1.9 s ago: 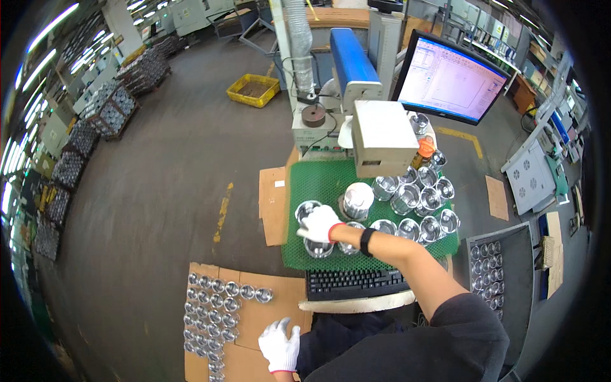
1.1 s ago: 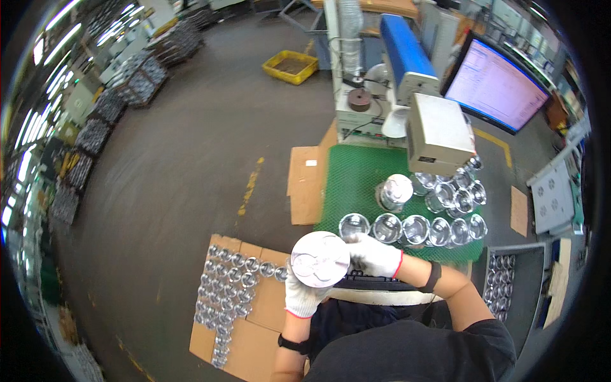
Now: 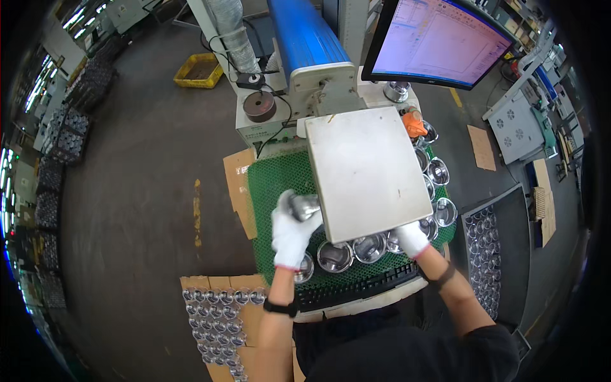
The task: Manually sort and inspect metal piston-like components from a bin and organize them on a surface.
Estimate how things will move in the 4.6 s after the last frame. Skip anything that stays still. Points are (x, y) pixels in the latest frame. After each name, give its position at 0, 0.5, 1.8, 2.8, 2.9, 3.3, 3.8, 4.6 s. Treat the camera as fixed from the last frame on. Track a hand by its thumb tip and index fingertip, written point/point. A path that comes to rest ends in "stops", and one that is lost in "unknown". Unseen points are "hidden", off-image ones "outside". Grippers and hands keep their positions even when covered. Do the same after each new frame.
shiny metal piston: (341, 245) (327, 203) (332, 206) stops
shiny metal piston: (305, 206) (264, 345) (309, 324) (255, 229) (272, 189) (278, 182) stops
shiny metal piston: (301, 267) (301, 267) (301, 267) (301, 267) (301, 267) (301, 267) (275, 304) (335, 309)
left hand: (322, 214)/(295, 197) (256, 340)/(254, 333) (320, 338)/(293, 306) (260, 338)/(260, 331) (265, 343)/(264, 337) (259, 330)/(257, 323) (256, 325)/(260, 314) (314, 306)/(326, 307)
right hand: (383, 213)/(387, 195) (317, 209)/(326, 190) (339, 310)/(325, 313) (257, 243)/(267, 232) (264, 198)/(271, 191) (282, 240)/(289, 225) (283, 305)/(283, 297) (340, 303)/(329, 275)

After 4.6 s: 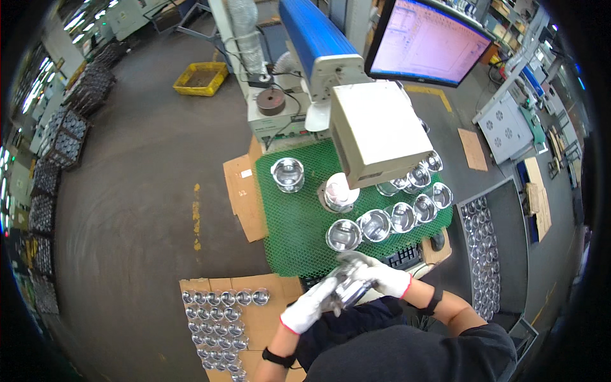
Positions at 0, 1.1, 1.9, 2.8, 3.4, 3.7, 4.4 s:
shiny metal piston: (340, 192) (265, 323) (329, 310) (293, 245) (287, 204) stops
shiny metal piston: (349, 286) (331, 193) (340, 192) stops
shiny metal piston: (344, 236) (344, 236) (344, 236) (344, 236) (344, 236) (338, 235) (261, 363)
left hand: (329, 286)/(339, 288) (257, 316)/(255, 310) (342, 317)/(314, 290) (262, 325)/(266, 316) (283, 296)/(285, 290) (290, 295)/(290, 286) (233, 366)/(241, 338)
right hand: (354, 279)/(340, 256) (336, 194)/(334, 176) (342, 288)/(326, 294) (292, 255)/(301, 252) (320, 299)/(319, 288) (333, 243)/(346, 237) (265, 358)/(259, 348)

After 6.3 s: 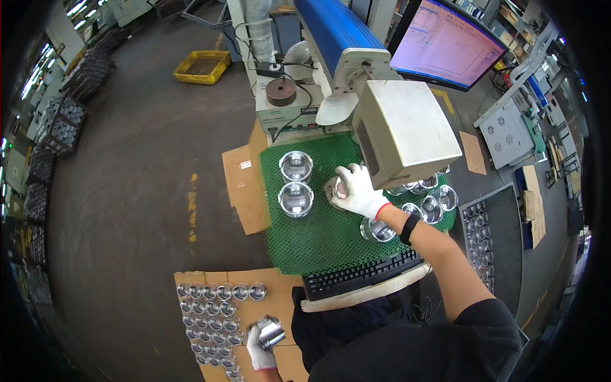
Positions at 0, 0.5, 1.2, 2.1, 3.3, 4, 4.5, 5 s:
shiny metal piston: (268, 332) (277, 328) (334, 311) (300, 236) stops
shiny metal piston: (341, 189) (346, 188) (349, 191) (349, 191) (349, 191) (349, 191) (334, 186) (257, 328)
shiny metal piston: (379, 228) (379, 228) (379, 228) (379, 228) (268, 338) (398, 279) (371, 230) (340, 188)
left hand: (252, 328)/(260, 321) (262, 320)/(274, 312) (313, 302)/(327, 295) (299, 280)/(307, 274) (259, 339)/(260, 316) (352, 226)/(338, 209) (342, 192)/(315, 172) (241, 324)/(247, 317)
right hand: (333, 193)/(337, 170) (334, 217)/(337, 197) (342, 302)/(337, 301) (355, 293)/(352, 278) (287, 336)/(280, 326) (400, 264)/(392, 269) (371, 221)/(369, 210) (340, 195)/(342, 171)

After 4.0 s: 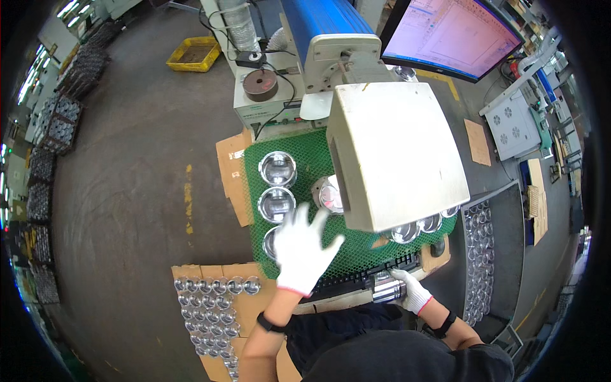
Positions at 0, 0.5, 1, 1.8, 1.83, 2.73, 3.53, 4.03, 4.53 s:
shiny metal piston: (331, 194) (313, 196) (243, 333) (316, 324) (326, 328) (335, 315) (320, 255) stops
shiny metal piston: (388, 287) (360, 237) (326, 189) (336, 201) stops
shiny metal piston: (404, 231) (404, 231) (404, 231) (404, 231) (404, 231) (404, 231) (404, 231) (396, 238) (264, 356)
left hand: (336, 237)/(320, 218) (323, 201)/(294, 178) (228, 329)/(234, 320) (328, 331)/(306, 304) (339, 333)/(320, 304) (275, 320)/(278, 310) (301, 300)/(298, 291) (287, 312)/(283, 302) (275, 336)/(268, 317)
right hand: (391, 272)/(383, 275) (359, 229)/(358, 213) (326, 197)/(328, 170) (332, 302)/(316, 305) (335, 303)/(316, 308) (329, 323)/(334, 309) (350, 301)/(347, 290) (387, 246)/(389, 241) (281, 367)/(266, 354)

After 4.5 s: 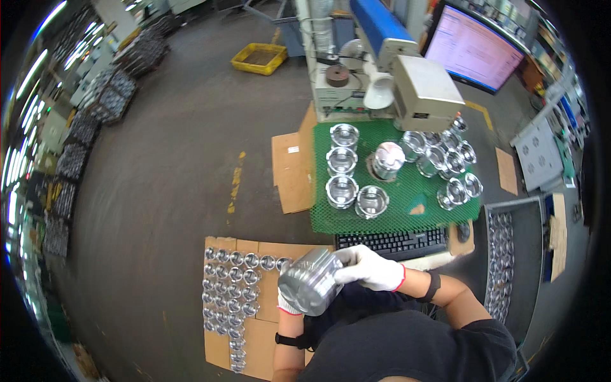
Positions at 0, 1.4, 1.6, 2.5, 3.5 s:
shiny metal piston: (388, 159) (360, 152) (311, 216) hidden (368, 261)
shiny metal piston: (311, 281) hidden (383, 163) (390, 161) (390, 161)
left hand: (319, 276)/(314, 261) (364, 163)/(343, 144) (303, 222)/(287, 205) (338, 245)/(350, 246) (353, 243)/(371, 247)
right hand: (334, 277)/(318, 269) (389, 184)/(394, 172) (376, 167)/(385, 150) (383, 226)/(392, 206) (376, 264)/(385, 259)

